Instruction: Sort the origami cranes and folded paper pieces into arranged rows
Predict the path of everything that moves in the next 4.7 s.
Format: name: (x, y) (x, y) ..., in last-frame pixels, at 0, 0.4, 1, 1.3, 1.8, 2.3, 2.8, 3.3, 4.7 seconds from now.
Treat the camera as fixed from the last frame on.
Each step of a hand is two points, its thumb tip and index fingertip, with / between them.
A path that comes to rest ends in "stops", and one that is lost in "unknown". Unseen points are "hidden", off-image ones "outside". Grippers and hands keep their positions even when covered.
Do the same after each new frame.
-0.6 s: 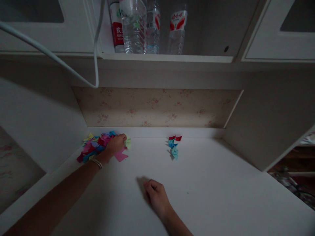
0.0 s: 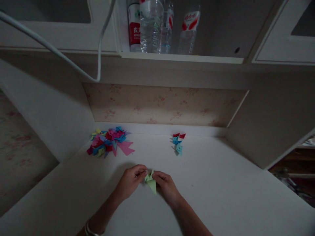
light green origami crane: (151, 181) (152, 175) (149, 176) (150, 164) (181, 160) stops
left hand: (147, 172)/(148, 172) (146, 172)/(147, 173) (146, 175)/(147, 176) (148, 165)/(149, 164) (177, 159)/(178, 160) (178, 159)/(180, 161) (177, 159)/(179, 162) (177, 160)/(179, 163) (132, 171)/(124, 180)
right hand: (154, 174)/(150, 176) (156, 170)/(152, 173) (155, 170)/(152, 171) (151, 178)/(149, 182) (145, 194)/(144, 198) (145, 195)/(145, 197) (145, 194)/(145, 197) (145, 195)/(145, 198) (144, 188)/(142, 195)

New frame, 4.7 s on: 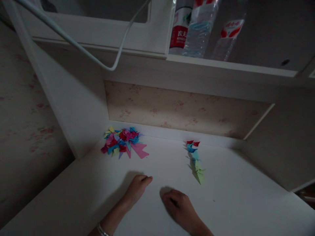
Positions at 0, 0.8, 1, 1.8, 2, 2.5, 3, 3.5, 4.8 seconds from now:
pink folded paper triangle: (141, 153) (140, 151) (139, 151) (159, 172) (157, 173) (156, 170) (145, 167) (157, 176) (211, 196)
left hand: (152, 177)/(144, 186) (150, 175)/(144, 183) (150, 175)/(144, 182) (151, 170)/(150, 179) (153, 172)/(151, 180) (151, 179)/(152, 168) (144, 168)/(143, 166) (151, 179)/(153, 178) (201, 191)/(199, 193)
right hand: (166, 198)/(163, 205) (142, 155)/(142, 153) (140, 157)/(143, 155) (161, 177)/(164, 170) (160, 178)/(162, 174) (158, 190)/(156, 171) (158, 183)/(159, 168) (169, 170)/(168, 163) (159, 214)/(155, 209)

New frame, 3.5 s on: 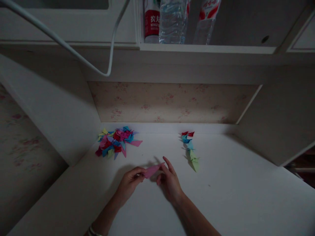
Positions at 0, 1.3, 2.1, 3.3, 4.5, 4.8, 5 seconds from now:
pink folded paper triangle: (152, 171) (211, 182) (209, 182) (203, 183) stops
pink folded paper triangle: (136, 143) (136, 143) (136, 143) (136, 143) (137, 151) (145, 161) (151, 168)
left hand: (145, 175)/(147, 174) (196, 179)/(195, 181) (198, 178)/(194, 180) (147, 170)/(142, 176) (140, 176)/(137, 178) stops
right hand: (162, 164)/(163, 157) (156, 207)/(152, 202) (156, 205)/(150, 203) (155, 205)/(151, 209) (141, 154)/(142, 152) unknown

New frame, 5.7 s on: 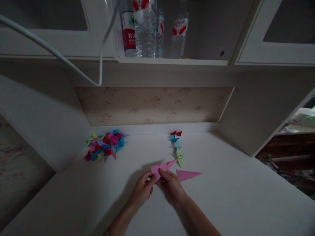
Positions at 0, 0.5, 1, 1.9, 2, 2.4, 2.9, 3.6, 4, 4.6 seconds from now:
pink folded paper triangle: (161, 169) (158, 174) (170, 170) (187, 174) stops
left hand: (156, 175)/(156, 179) (153, 178)/(152, 183) (148, 174)/(150, 178) (153, 179)/(153, 183) stops
right hand: (160, 170)/(160, 177) (164, 171)/(165, 168) (181, 166)/(179, 170) (198, 169)/(203, 169) (199, 170)/(203, 169) (199, 171)/(202, 169) (199, 172)/(202, 170) (197, 172)/(197, 171) stops

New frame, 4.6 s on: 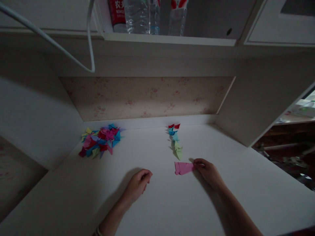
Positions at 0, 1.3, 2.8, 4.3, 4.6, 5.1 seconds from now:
pink folded paper triangle: (110, 149) (108, 148) (154, 164) (152, 173) (185, 161) (194, 165)
left hand: (151, 174)/(152, 177) (113, 153)/(113, 156) (149, 181)/(148, 189) (144, 175)/(145, 171) (144, 175)/(144, 173) (145, 175)/(146, 177)
right hand: (196, 164)/(194, 163) (200, 164)/(197, 162) (154, 168)/(152, 171) (158, 174)/(161, 171) (195, 161)/(200, 154) (200, 158)/(206, 155)

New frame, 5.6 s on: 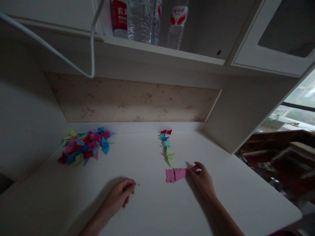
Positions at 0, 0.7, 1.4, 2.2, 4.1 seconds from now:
left hand: (136, 185)/(137, 187) (135, 185)/(136, 187) (135, 186)/(136, 188) (135, 186)/(137, 188) (109, 143)/(108, 145)
right hand: (189, 169)/(194, 163) (192, 172)/(189, 167) (186, 180)/(177, 168) (184, 180)/(178, 169) (201, 169)/(197, 168)

